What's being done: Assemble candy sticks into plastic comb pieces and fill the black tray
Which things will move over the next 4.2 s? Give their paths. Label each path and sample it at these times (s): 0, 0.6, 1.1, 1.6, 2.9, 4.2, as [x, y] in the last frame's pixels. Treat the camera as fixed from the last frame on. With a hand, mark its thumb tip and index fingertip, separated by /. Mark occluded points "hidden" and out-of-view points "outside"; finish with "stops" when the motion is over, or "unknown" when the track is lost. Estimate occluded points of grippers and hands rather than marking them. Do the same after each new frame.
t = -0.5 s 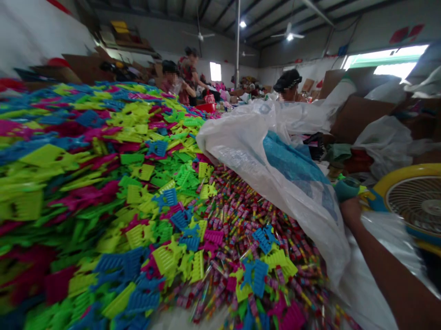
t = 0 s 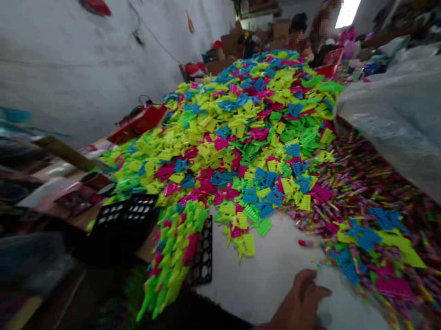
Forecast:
left hand: outside/[326, 291] [192, 247]/[198, 213] [204, 229]/[208, 204] [205, 225]/[208, 203] [243, 285]/[251, 272] [208, 280]/[224, 264]

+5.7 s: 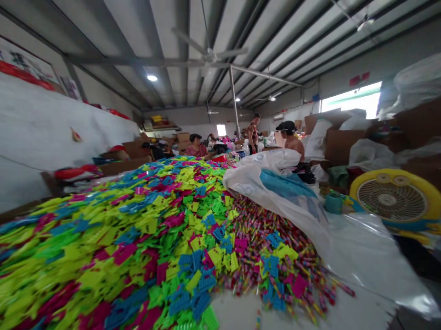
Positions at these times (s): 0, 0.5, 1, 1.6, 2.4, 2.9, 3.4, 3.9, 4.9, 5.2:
yellow plastic comb piece: outside outside outside outside outside outside outside outside outside [254, 245]
candy stick: [259, 318] [259, 318] [259, 318] [259, 318] outside outside outside outside hidden hidden

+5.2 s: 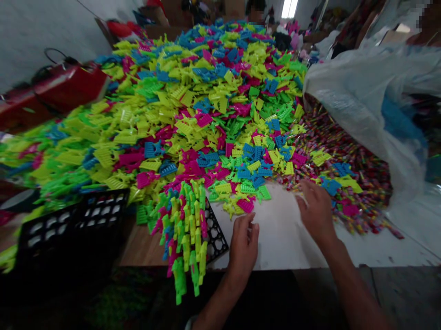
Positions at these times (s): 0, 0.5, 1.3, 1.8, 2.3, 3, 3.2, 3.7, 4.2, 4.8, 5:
green plastic comb piece: [263, 192] [263, 219] [264, 237] [264, 242] [265, 251] [264, 253] [264, 254] [287, 187] [314, 177] stops
pink plastic comb piece: [246, 204] [246, 204] [246, 204] [246, 204] [246, 204] [246, 204] [246, 204] [247, 204] [254, 214] [258, 221] [263, 222]
yellow plastic comb piece: [232, 208] [232, 208] [232, 208] [232, 208] [232, 208] [232, 208] [232, 208] [232, 208] [233, 208] [232, 218] [233, 218]
candy stick: hidden [287, 191] [274, 225] [271, 230] [269, 238] hidden hidden hidden hidden hidden hidden
left hand: [256, 225]/[257, 216] [262, 224]/[257, 209] [263, 233]/[265, 232] [263, 237]/[265, 235] [263, 240]/[265, 243] [261, 241]/[264, 243] [262, 239]/[265, 240] [251, 223]/[253, 207] [249, 227]/[248, 211] [261, 229]/[254, 219] [263, 227]/[257, 214]
right hand: [293, 196]/[298, 180] [289, 203]/[279, 193] [277, 228]/[271, 223] [276, 234]/[268, 230] [265, 266]/[266, 236] [263, 265]/[261, 234] [262, 261]/[261, 231] [296, 195]/[291, 188] [316, 186]/[314, 176] [287, 211]/[283, 206] [287, 214]/[283, 210]

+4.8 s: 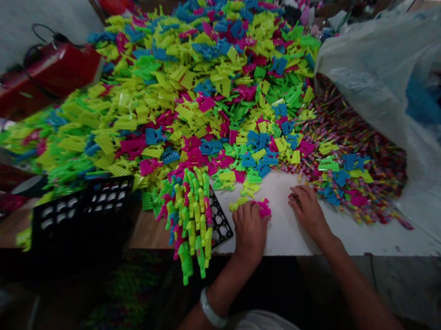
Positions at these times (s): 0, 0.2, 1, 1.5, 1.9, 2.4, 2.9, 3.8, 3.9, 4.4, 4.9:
pink plastic comb piece: [263, 209] [268, 210] [278, 228] [273, 228] [272, 229] [269, 228] [268, 232] [337, 170] stops
yellow plastic comb piece: [238, 205] [238, 206] [243, 206] [243, 206] [243, 206] [243, 206] [243, 206] [254, 212] [256, 209] [266, 223] [266, 228]
candy stick: [293, 196] [293, 200] [292, 216] [284, 221] [281, 221] [275, 223] hidden hidden hidden hidden hidden
candy stick: hidden hidden hidden hidden hidden hidden hidden [299, 187] [298, 187] [275, 216] [271, 221]
left hand: [267, 216]/[260, 206] [269, 215]/[263, 202] [280, 219]/[275, 224] [272, 217]/[266, 224] [273, 218]/[265, 226] [267, 218]/[263, 225] [266, 219]/[262, 225] [255, 219]/[247, 204] [257, 219]/[248, 204] [266, 216]/[267, 216] [265, 222]/[266, 222]
right hand: [293, 200]/[290, 195] [294, 203]/[290, 198] [291, 223]/[285, 216] [284, 227]/[277, 219] [282, 227]/[275, 220] [281, 231]/[272, 220] [264, 244]/[268, 217] [291, 194]/[293, 188] [293, 190]/[296, 185] [279, 219]/[271, 214] [277, 225]/[267, 222]

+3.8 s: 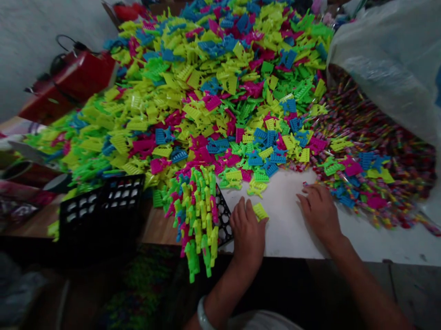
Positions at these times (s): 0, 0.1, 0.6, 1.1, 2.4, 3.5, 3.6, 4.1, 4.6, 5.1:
yellow plastic comb piece: [259, 212] [261, 209] [271, 223] [271, 228] [360, 149] stops
yellow plastic comb piece: [257, 188] [257, 188] [257, 188] [257, 188] [263, 213] [273, 227] [274, 227] [276, 224] [284, 225] [277, 228]
green plastic comb piece: [260, 176] [260, 176] [260, 176] [260, 176] [268, 198] stops
candy stick: [306, 186] [305, 185] [281, 216] [277, 221] hidden hidden hidden hidden hidden hidden
candy stick: hidden hidden hidden hidden hidden [279, 214] [281, 215] [298, 232] [305, 218] [289, 221]
left hand: [260, 218]/[251, 203] [262, 218]/[252, 204] [271, 216]/[272, 216] [270, 222]/[271, 222] [265, 220]/[265, 211] [271, 221]/[275, 217] [272, 221]/[276, 218] [263, 205]/[279, 213] [277, 216]/[283, 217] [278, 221]/[277, 223]
right hand: [298, 193]/[300, 187] [300, 189]/[303, 184] [285, 219]/[277, 213] [283, 225]/[272, 222] [304, 201]/[302, 193] [282, 220]/[273, 213] [281, 221]/[273, 214] [293, 231]/[287, 227] [292, 219]/[290, 222] [291, 226]/[281, 219]

